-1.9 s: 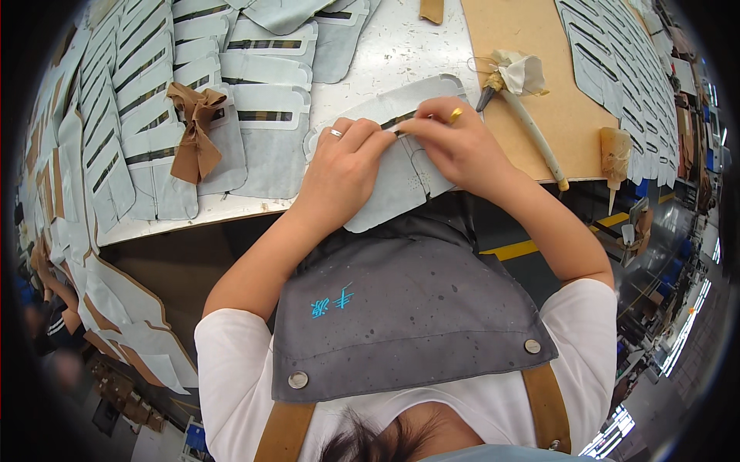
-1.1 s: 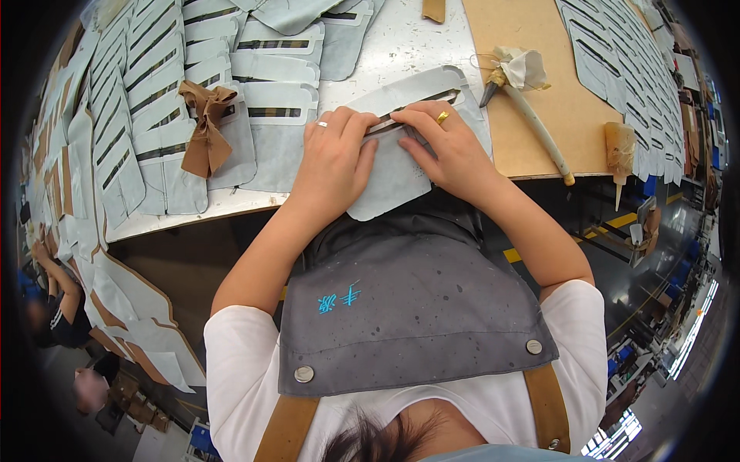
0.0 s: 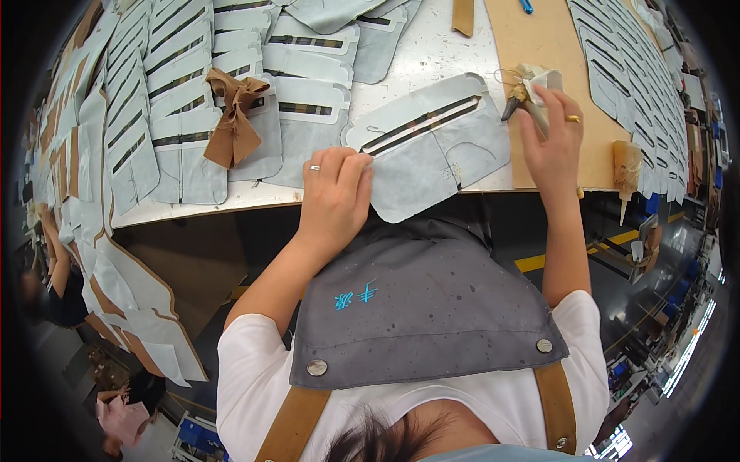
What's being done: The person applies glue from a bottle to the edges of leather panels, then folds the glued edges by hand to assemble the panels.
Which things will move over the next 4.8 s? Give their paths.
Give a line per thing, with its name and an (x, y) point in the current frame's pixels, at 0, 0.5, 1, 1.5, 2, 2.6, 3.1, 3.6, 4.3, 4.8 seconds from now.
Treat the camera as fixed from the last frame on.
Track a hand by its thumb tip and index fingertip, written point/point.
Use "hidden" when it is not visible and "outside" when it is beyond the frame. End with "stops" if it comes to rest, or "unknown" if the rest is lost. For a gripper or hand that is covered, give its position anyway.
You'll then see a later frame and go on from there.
grey leather panel with slot: (428, 147) (438, 143) (434, 151) (428, 155) (442, 148) (421, 99) (406, 98) (414, 96) stops
hammer with cloth-wrapped head: (535, 110) (522, 96) (471, 132) (502, 128) (545, 109) (559, 117) stops
left hand: (364, 175)/(368, 161) (410, 180)/(424, 158) (407, 179)/(421, 158) (406, 178)/(416, 165) (414, 112)/(419, 97) (435, 167)/(439, 182) (448, 125)/(454, 106) (445, 133)/(466, 124) (424, 140)/(443, 134) (406, 143)/(413, 128)
right hand: (525, 116)/(523, 96) (523, 144)/(529, 99) (482, 171)/(475, 129) (497, 166)/(508, 112) (549, 135)/(549, 104) (532, 138)/(532, 122) (485, 126)/(487, 111) (487, 130)/(490, 116) (491, 134)/(483, 121) (443, 142)/(439, 127)

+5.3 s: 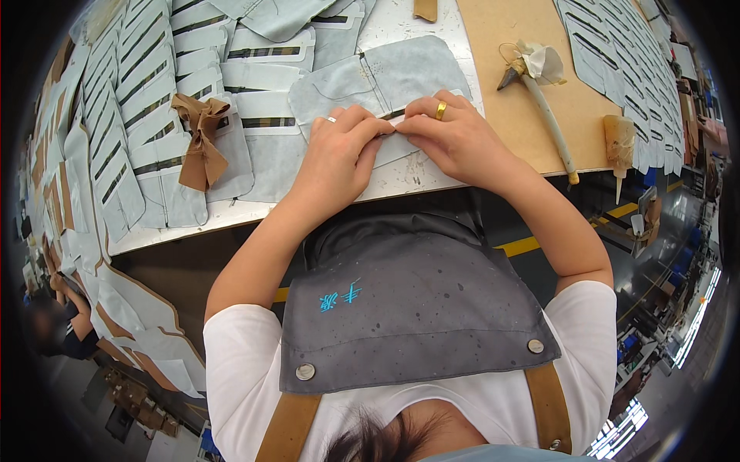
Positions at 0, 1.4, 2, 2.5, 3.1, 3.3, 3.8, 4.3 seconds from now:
hammer with cloth-wrapped head: (536, 96) (536, 96) (536, 96) (538, 92) (441, 106) (485, 107) (517, 79) (517, 79)
glue squeeze bottle: (619, 147) (619, 147) (619, 147) (619, 147) (619, 147) (619, 147) (617, 134) (636, 151)
left hand: (374, 142)/(388, 132) (378, 146)/(390, 126) (334, 178)/(341, 158) (352, 172)/(358, 159) (384, 173)/(401, 150) (384, 174)/(402, 152) (366, 153)/(368, 137) (416, 137)/(421, 122)
right hand: (416, 142)/(404, 132) (416, 144)/(410, 123) (403, 158)/(382, 140) (543, 107)/(551, 89) (476, 162)/(445, 116) (482, 167)/(470, 126) (606, 119)/(629, 114) (648, 153)/(626, 130)

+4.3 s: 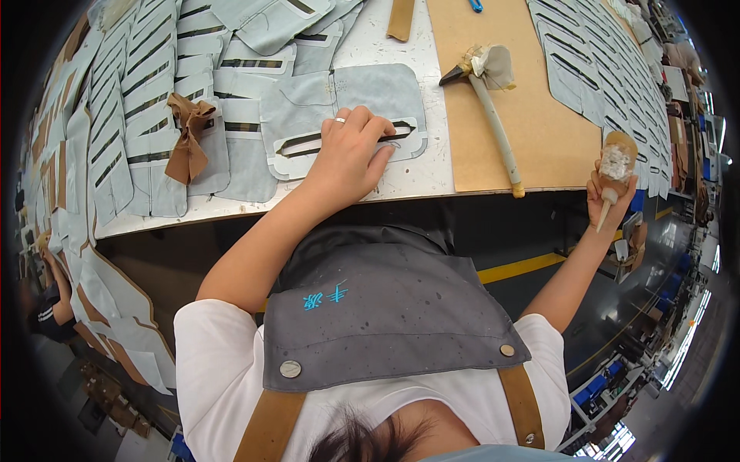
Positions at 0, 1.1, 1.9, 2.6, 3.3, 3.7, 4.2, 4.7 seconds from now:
grey leather panel with slot: (341, 113) (344, 111) (343, 113) (344, 112) (345, 113) (345, 115) (344, 115) (346, 97)
glue squeeze bottle: (615, 167) (514, 133) (503, 140) (506, 147) (513, 109) (504, 104) (602, 130) (583, 150)
left hand: (384, 149)/(388, 135) (393, 135)/(392, 132) (394, 134)/(394, 132) (393, 134)/(394, 132) (394, 135)/(394, 133) (395, 136)/(395, 134) (384, 112)/(381, 94) (323, 97)/(319, 116)
right hand: (627, 169)/(605, 148) (508, 151)/(516, 113) (469, 162)/(510, 114) (475, 168)/(523, 122) (486, 130)/(509, 94) (472, 130)/(506, 87) (622, 155)/(596, 113) (612, 170)/(584, 129)

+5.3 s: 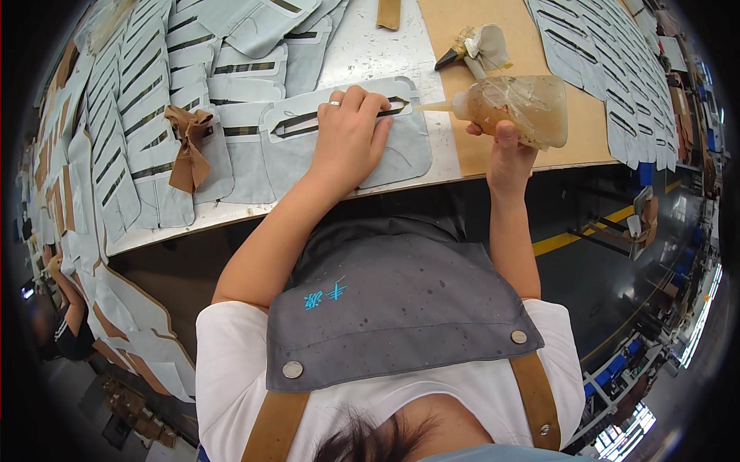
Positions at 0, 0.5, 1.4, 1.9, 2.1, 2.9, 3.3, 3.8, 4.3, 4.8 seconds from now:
grey leather panel with slot: (347, 139) (346, 140) (347, 140) (348, 140) (347, 137) (557, 78) (576, 86) (578, 87) stops
grey leather panel with slot: hidden hidden hidden hidden hidden outside outside outside outside (369, 132)
glue squeeze bottle: (513, 110) (501, 116) (505, 92) (497, 96) (532, 96) (557, 132) stops
left hand: (383, 125)/(383, 110) (386, 123)/(386, 112) (388, 123)/(388, 112) (390, 121)/(390, 112) (389, 120)/(389, 111) (473, 99)/(484, 77) (354, 87)/(356, 76) (366, 104)/(370, 90) (394, 117)/(399, 97) (414, 158)/(434, 134)
right hand: (502, 122)/(504, 90) (464, 134)/(491, 98) (481, 110)/(498, 75) (455, 122)/(492, 80) (506, 110)/(543, 79) (574, 74)/(571, 56) (599, 97)/(608, 88) outside outside (439, 145)/(443, 107)

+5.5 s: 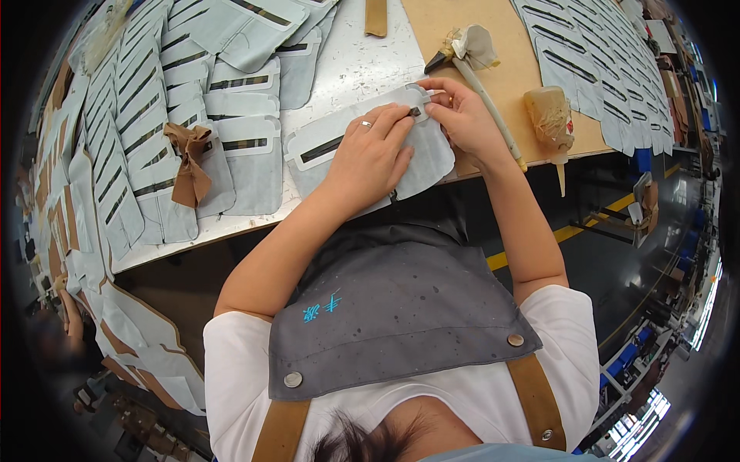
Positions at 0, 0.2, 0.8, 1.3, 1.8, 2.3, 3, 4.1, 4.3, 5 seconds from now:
left hand: (407, 151)/(412, 120) (407, 152)/(412, 121) (403, 141)/(413, 114) (399, 144)/(414, 116) (397, 135)/(410, 117) (398, 137)/(420, 106) (302, 142)/(298, 132) (294, 164)/(304, 152) (298, 165)/(304, 156) (294, 163)/(299, 146)
right hand: (424, 107)/(414, 87) (418, 109)/(409, 90) (430, 141)/(424, 124) (425, 142)/(421, 124) (429, 138)/(426, 118) (432, 135)/(433, 102) (349, 172)/(323, 155) (342, 166)/(311, 139) (342, 168)/(313, 142) (345, 170)/(315, 145)

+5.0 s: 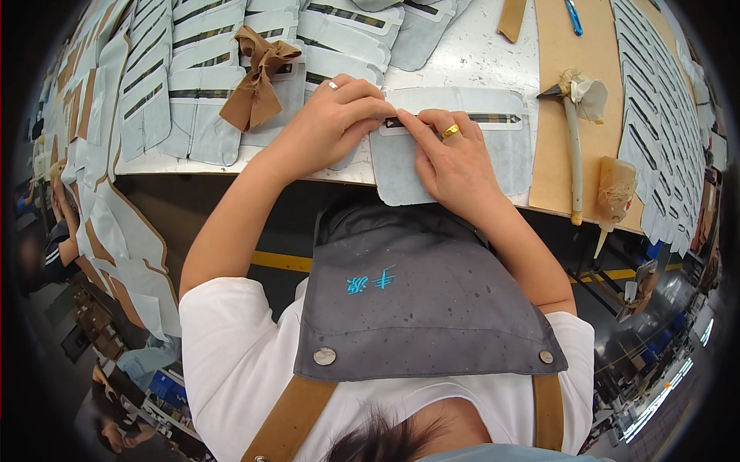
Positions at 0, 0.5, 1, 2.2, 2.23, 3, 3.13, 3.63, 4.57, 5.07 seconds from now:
grey leather panel with slot: (451, 144) (452, 144) (450, 145) (452, 144) (452, 144) (451, 143) (451, 144) (450, 144) (453, 141) (451, 117)
left hand: (373, 123)/(387, 108) (381, 127)/(393, 119) (368, 131)/(377, 121) (367, 152)/(382, 131) (367, 152)/(382, 131) (366, 147)/(381, 125) (363, 146)/(381, 125) (363, 141)/(374, 124) (459, 168)/(472, 145) (453, 168)/(468, 143)
right hand: (422, 151)/(403, 114) (422, 150)/(403, 116) (422, 150)/(401, 117) (424, 158)/(398, 129) (424, 158)/(398, 129) (422, 156)/(401, 131) (424, 155)/(394, 129) (420, 161)/(393, 134) (473, 109)/(472, 87) (469, 50)/(466, 49)

